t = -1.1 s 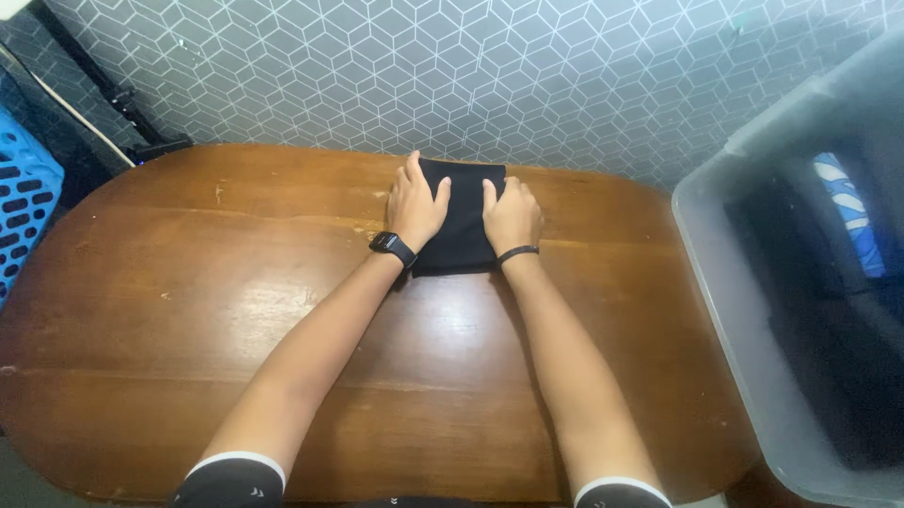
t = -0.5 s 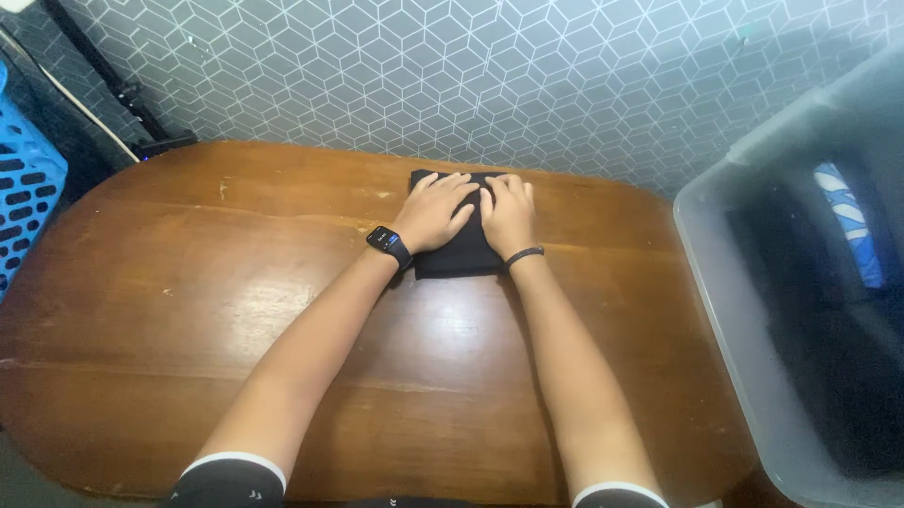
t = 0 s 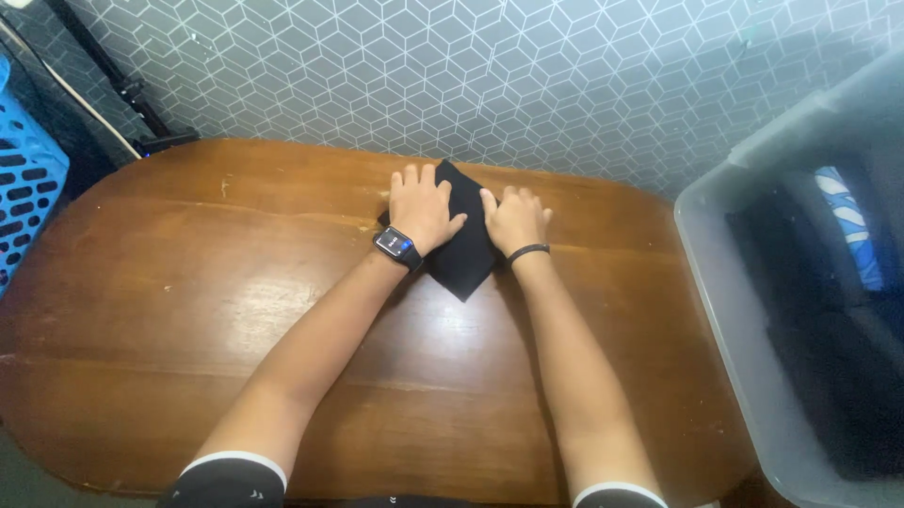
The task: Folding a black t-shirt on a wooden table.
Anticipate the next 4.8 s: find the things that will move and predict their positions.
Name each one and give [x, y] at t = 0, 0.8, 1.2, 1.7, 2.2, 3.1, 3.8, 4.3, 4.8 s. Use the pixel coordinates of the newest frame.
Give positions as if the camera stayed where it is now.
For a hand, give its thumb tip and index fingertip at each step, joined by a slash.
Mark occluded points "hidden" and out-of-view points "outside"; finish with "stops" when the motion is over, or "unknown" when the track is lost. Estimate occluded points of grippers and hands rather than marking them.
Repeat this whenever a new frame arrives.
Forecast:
folded black t-shirt: [455, 230] [448, 231] [432, 219] [440, 245] [416, 263] [439, 270] [586, 271] [600, 273] [796, 208]
left hand: [460, 217]/[443, 187] [409, 243]/[422, 210] [415, 244]/[406, 209] [415, 261]/[412, 223] [404, 217]/[386, 172] [434, 216]/[429, 199] [577, 271]/[599, 232] [594, 249]/[600, 219] [582, 220]/[581, 198]
right hand: [484, 192]/[504, 199] [459, 195]/[465, 187] [421, 221]/[436, 184] [439, 201]/[470, 194] [415, 227]/[436, 217] [451, 252]/[446, 239] [584, 269]/[590, 246] [699, 284]/[615, 231] [872, 230]/[852, 216]

